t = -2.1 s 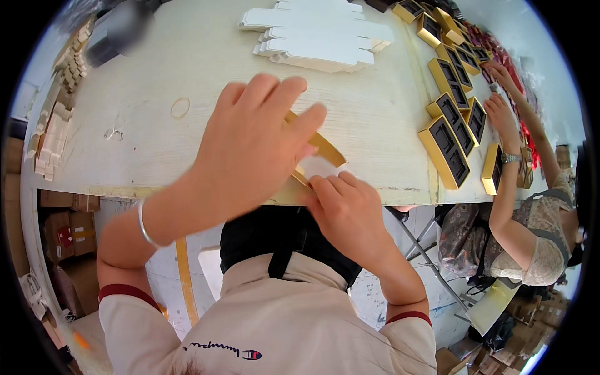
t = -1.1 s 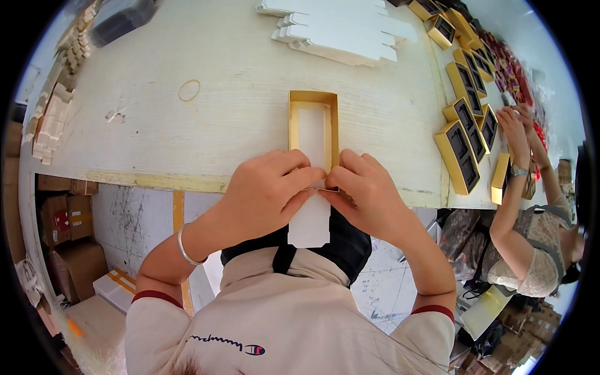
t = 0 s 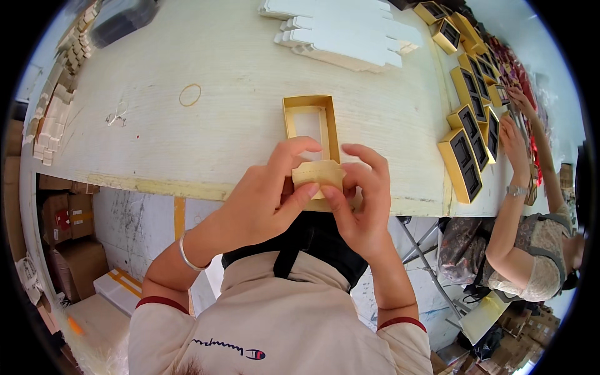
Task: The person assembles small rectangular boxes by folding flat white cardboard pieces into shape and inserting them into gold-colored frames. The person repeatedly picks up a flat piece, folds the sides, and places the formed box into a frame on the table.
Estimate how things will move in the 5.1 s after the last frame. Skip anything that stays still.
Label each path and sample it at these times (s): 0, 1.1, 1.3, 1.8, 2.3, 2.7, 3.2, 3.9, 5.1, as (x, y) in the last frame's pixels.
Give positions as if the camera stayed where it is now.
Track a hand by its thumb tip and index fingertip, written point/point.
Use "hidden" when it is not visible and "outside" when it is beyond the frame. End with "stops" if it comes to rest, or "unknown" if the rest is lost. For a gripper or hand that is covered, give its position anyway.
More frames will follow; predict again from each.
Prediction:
gold and white cardboard box: (312, 150) (314, 146) (319, 146) (443, 43) stops
gold and white cardboard box: (341, 28) (341, 28) (341, 28) (341, 28) (343, 11) (342, 3) (312, 150) (318, 153) (324, 170)
left hand: (316, 188)/(312, 165) (291, 194)/(292, 190) (303, 198)/(305, 185) (269, 184)/(276, 178) (278, 201)/(276, 195) (292, 208)/(292, 194) (304, 192)/(303, 185) (304, 181)/(291, 179) (314, 155)/(326, 151)
right hand: (326, 184)/(335, 168) (334, 200)/(327, 193) (332, 204)/(324, 197) (394, 64)/(405, 25) (379, 40)/(374, 38) (383, 42)/(390, 37) (342, 198)/(352, 182) (332, 194)/(337, 190) (313, 211)/(317, 199)

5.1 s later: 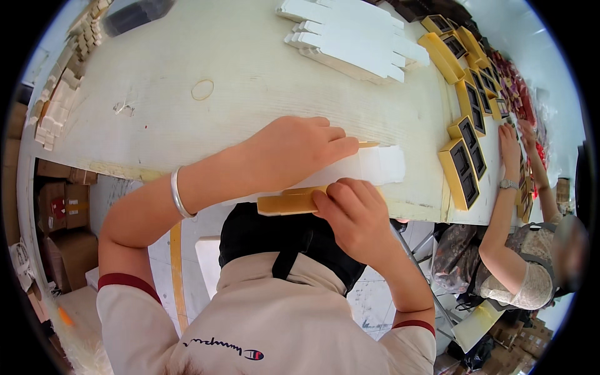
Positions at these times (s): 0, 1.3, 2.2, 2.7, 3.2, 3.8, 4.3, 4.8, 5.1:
gold and white cardboard box: (328, 172) (336, 172) (334, 164) (331, 155) (336, 152) (337, 154) (347, 157) (339, 189) (331, 172)
left hand: (319, 157)/(332, 153) (281, 233)/(308, 195) (323, 207)/(321, 204) (319, 210)/(325, 203) (323, 194)/(330, 173) (308, 208)/(310, 204) (299, 206)/(304, 199) (277, 179)/(287, 167) (302, 225)/(318, 213)
right hand: (316, 211)/(320, 199) (341, 224)/(346, 202) (346, 225)/(342, 208) (336, 213)/(339, 198) (334, 202)/(343, 187) (341, 214)/(339, 208) (336, 215)/(338, 200) (382, 210)/(391, 173) (355, 220)/(351, 196)

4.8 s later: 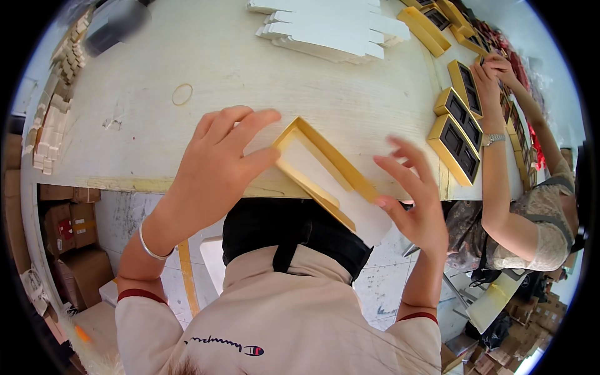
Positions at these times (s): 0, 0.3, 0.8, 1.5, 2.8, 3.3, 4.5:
gold and white cardboard box: (323, 175) (313, 158) (311, 156) (307, 136) (307, 129) (319, 130) (405, 18)
flat white cardboard blank: (327, 24) (327, 24) (327, 24) (327, 24) (327, 24) (327, 24) (317, 8)
left hand: (263, 172)/(270, 160) (295, 216)/(308, 202) (303, 214)/(298, 199) (312, 186)/(315, 183) (295, 180)/(298, 172) (297, 177)/(298, 173) (271, 190)/(265, 174)
right hand: (375, 192)/(378, 153) (349, 205)/(340, 182) (334, 218)/(338, 196) (340, 202)/(330, 181) (327, 179)/(322, 164) (333, 187)/(323, 179) (370, 69)/(369, 54)

